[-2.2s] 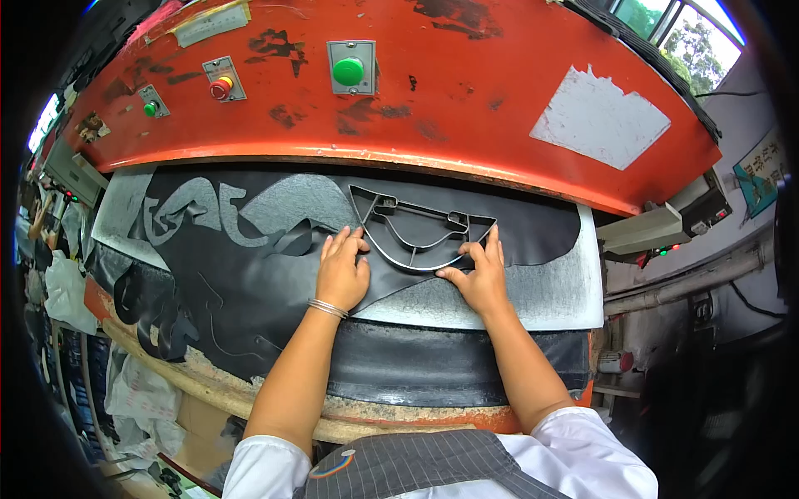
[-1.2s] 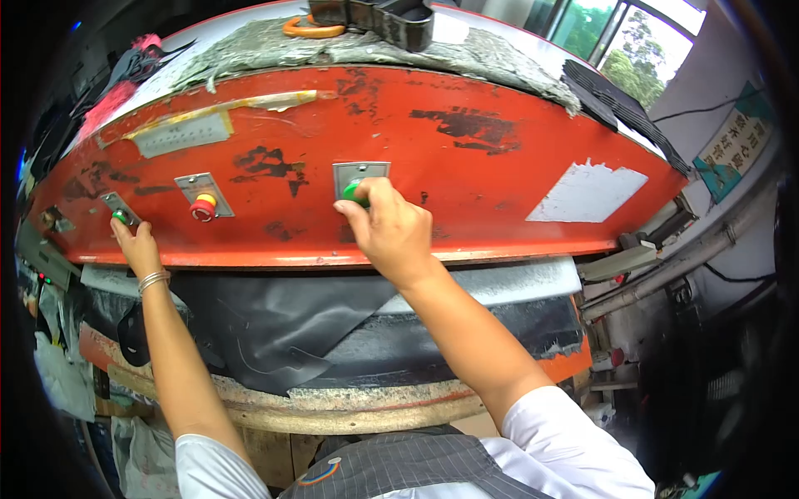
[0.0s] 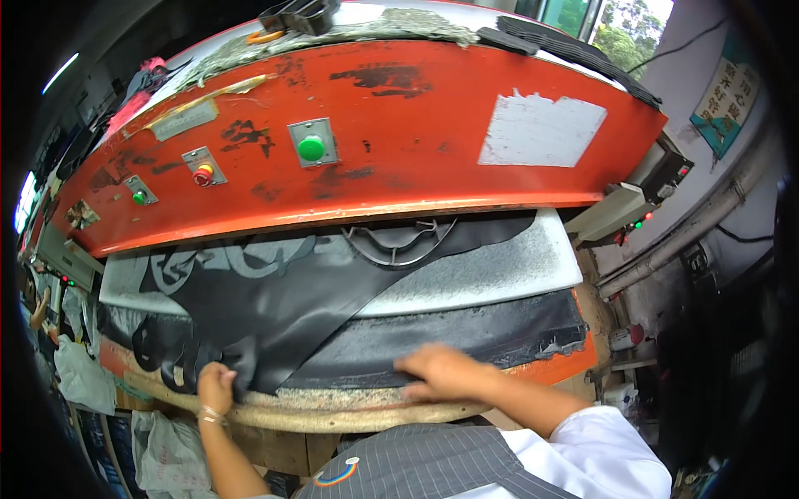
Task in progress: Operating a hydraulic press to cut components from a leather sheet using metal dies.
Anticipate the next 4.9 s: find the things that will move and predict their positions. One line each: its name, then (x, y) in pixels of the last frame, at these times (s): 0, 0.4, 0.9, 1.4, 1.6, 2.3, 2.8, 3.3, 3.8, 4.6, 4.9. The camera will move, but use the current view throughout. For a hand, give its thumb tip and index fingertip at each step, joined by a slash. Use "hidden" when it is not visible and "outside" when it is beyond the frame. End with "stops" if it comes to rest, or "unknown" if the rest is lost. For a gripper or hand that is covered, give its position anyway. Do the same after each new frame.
large curved metal cutting die: (397, 242) (403, 245) (403, 240) (349, 282) (354, 317) (445, 239) (430, 235) (443, 235) (442, 234) (441, 239) (440, 244)
large black leather sheet: (293, 293) (368, 245) stops
sliding press table with white cutting board: (362, 299) (407, 291) (407, 291) (407, 291) (407, 291) (407, 291) (407, 291) (407, 291) (407, 291) (423, 298) (385, 295)
curved black leather cut piece: hidden hidden hidden (363, 280) (370, 373) (254, 355) hidden hidden hidden hidden hidden
left hand: (227, 375)/(221, 377) (301, 325)/(301, 315) (353, 301)/(366, 299) (318, 323)/(345, 307) (310, 322)/(347, 319) (254, 336)/(233, 315) (383, 267)/(378, 249) (381, 262)/(379, 254) (379, 259)/(378, 250) (380, 261)/(375, 255) (347, 261)/(336, 243)
right hand: (408, 392)/(397, 362) (389, 281)/(382, 255) (385, 280)/(392, 272) (350, 364)/(344, 330) (380, 346)/(359, 319) (480, 220)/(487, 223) (458, 215)/(463, 217) (494, 257)/(488, 221) (495, 255)/(490, 220) (494, 260)/(490, 224) (495, 246)/(503, 219)

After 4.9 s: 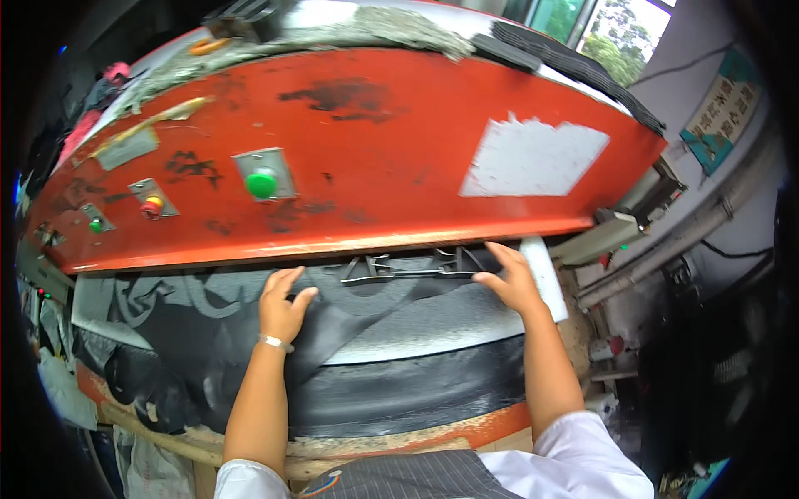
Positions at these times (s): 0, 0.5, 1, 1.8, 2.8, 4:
large curved metal cutting die: (418, 264) (418, 264) (418, 264) (418, 264) (293, 403) (382, 439)
sliding press table with white cutting board: (350, 331) (350, 331) (343, 292) (299, 309) stops
curved black leather cut piece: hidden hidden hidden hidden (243, 414) (184, 415)
left hand: (307, 292)/(295, 270) (97, 236)/(81, 234) (298, 403)/(298, 399) (238, 408)/(218, 402) (280, 446)/(243, 401) (187, 406)/(172, 380)
right hand: (476, 279)/(487, 247) (228, 191)/(241, 177) (360, 439)/(350, 407) (452, 324)/(459, 282) (300, 467)/(293, 425) (407, 475)/(408, 433)

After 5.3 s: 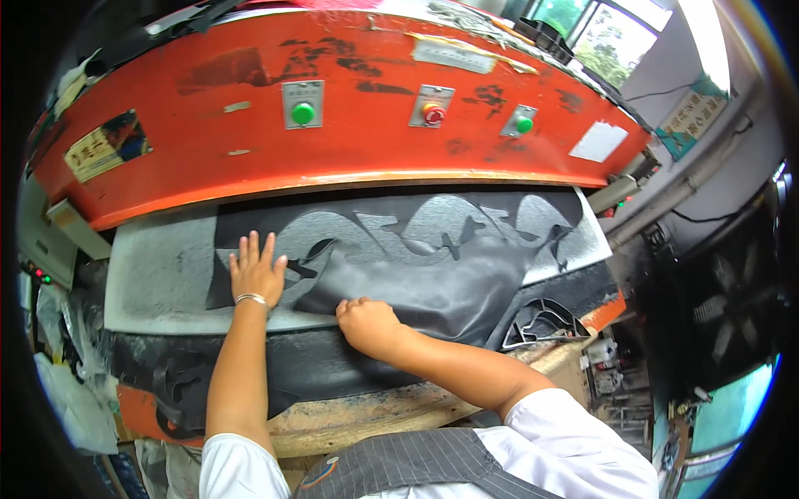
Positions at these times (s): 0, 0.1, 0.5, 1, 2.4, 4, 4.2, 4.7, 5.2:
small kidney-shaped metal die: hidden hidden (456, 330) (456, 330) (456, 330) (456, 330) (456, 330) (457, 356) (223, 289)
large black leather sheet: (399, 243) (410, 218) (445, 212) (440, 188) (444, 209) (383, 215) stops
large black leather offcut: (424, 289) (443, 288) (492, 258) (602, 299) hidden hidden hidden hidden hidden
left hand: (285, 257)/(271, 233) (285, 253)/(272, 230) (345, 215)/(340, 195) (346, 203)/(336, 185) (584, 236)/(578, 221) (250, 301)/(240, 292) (220, 297)/(206, 281) (226, 312)/(222, 300) (233, 313)/(208, 286)
right hand: (360, 321)/(351, 302) (393, 329)/(383, 317) (423, 273)/(423, 261) (640, 297)/(646, 294) (604, 287)/(605, 292) outside (463, 150)/(446, 135) (460, 362)/(461, 346) (241, 300)/(226, 271)

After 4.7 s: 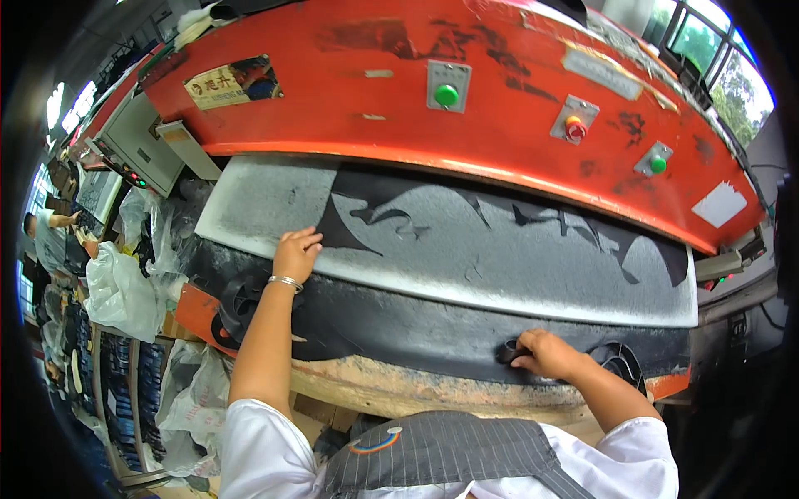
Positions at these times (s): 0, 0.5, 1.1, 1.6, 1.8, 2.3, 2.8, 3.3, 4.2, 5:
small kidney-shaped metal die: (512, 354) (323, 222) (333, 211) (343, 172) (347, 154) (350, 160) (352, 165) (369, 221) (404, 323) (404, 323)
large black leather sheet: (499, 206) (499, 206) (499, 206) (499, 206) (499, 206) (499, 206) (499, 206) (499, 206) (563, 195) (554, 213)
sliding press table with white cutting board: (462, 249) (462, 249) (462, 249) (462, 249) (462, 249) (444, 218) (465, 225) (495, 270) stops
left hand: (317, 245)/(318, 233) (324, 247)/(309, 217) (321, 229)/(315, 215) (369, 176)/(363, 167) (483, 133)/(474, 138) (392, 291)/(386, 292) (365, 322)/(356, 318) (295, 270)/(304, 272) (332, 149)/(311, 154) (300, 173)/(285, 183)
right hand: (512, 362)/(519, 347) (337, 237)/(331, 208) (357, 229)/(360, 196) (500, 175)/(521, 151) (678, 162)/(688, 174) (634, 165)/(644, 158) (355, 190)/(367, 173) (340, 278)/(341, 266) (670, 253)/(669, 264) (665, 286)/(669, 296)

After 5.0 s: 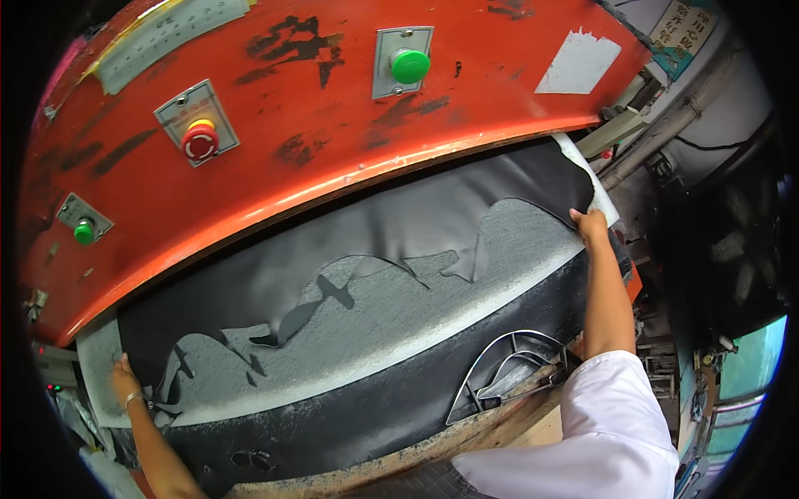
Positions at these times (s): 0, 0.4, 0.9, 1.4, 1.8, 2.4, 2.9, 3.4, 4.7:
large curved metal cutting die: (509, 374) (509, 374) (527, 402) (515, 408) (504, 435) (150, 418) (132, 385) (129, 378) (131, 391)
large black leather sheet: (350, 237) (354, 268) (319, 315) (274, 321) (259, 319) (289, 300) stops
sliding press table with white cutting board: (356, 318) (356, 318) (356, 318) (356, 318) (356, 318) (356, 318) (356, 318) (356, 318) (263, 363)
left hand: (120, 354)/(121, 365) (130, 383)/(123, 388) (437, 396)/(415, 381) (200, 429)/(186, 420) (199, 433)/(198, 434) (147, 382)/(137, 364) (146, 383)/(115, 357) (135, 360)/(112, 336) (125, 366)/(114, 348)
right hand: (568, 212)/(579, 217) (589, 247)/(600, 248) (487, 400)/(505, 376) (481, 380)/(524, 346) (502, 409)/(534, 375) (243, 439)/(204, 424) (205, 392)/(170, 375) (206, 384)/(167, 357) (187, 390)/(183, 334)

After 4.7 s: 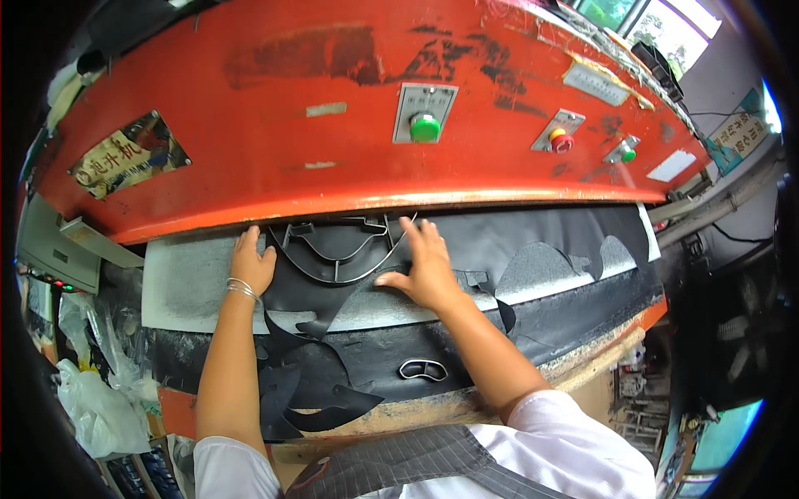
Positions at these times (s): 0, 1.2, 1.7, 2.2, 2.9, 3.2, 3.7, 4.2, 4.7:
large curved metal cutting die: (340, 247) (340, 247) (340, 247) (332, 313) (434, 442) (435, 447) (408, 256) (379, 235) (399, 232)
sliding press table with white cutting board: (399, 287) (416, 232) (411, 277) (417, 300) stops
curved black leather cut piece: hidden hidden hidden (321, 316) (436, 455) (391, 421) (253, 413) hidden hidden
left hand: (263, 244)/(256, 221) (418, 359)/(409, 365) (410, 398)/(401, 395) (316, 349)/(308, 321) (393, 441)/(417, 414) (357, 399)/(392, 399) (231, 390)/(209, 371) (311, 271)/(305, 257) (313, 263)/(307, 257)
right hand: (384, 274)/(414, 219) (465, 379)/(453, 355) (427, 344)/(412, 297) (368, 353)/(348, 301) (436, 418)/(432, 414) (454, 408)/(449, 398) (443, 258)/(455, 254) (420, 237)/(429, 231) (461, 273)/(466, 231)

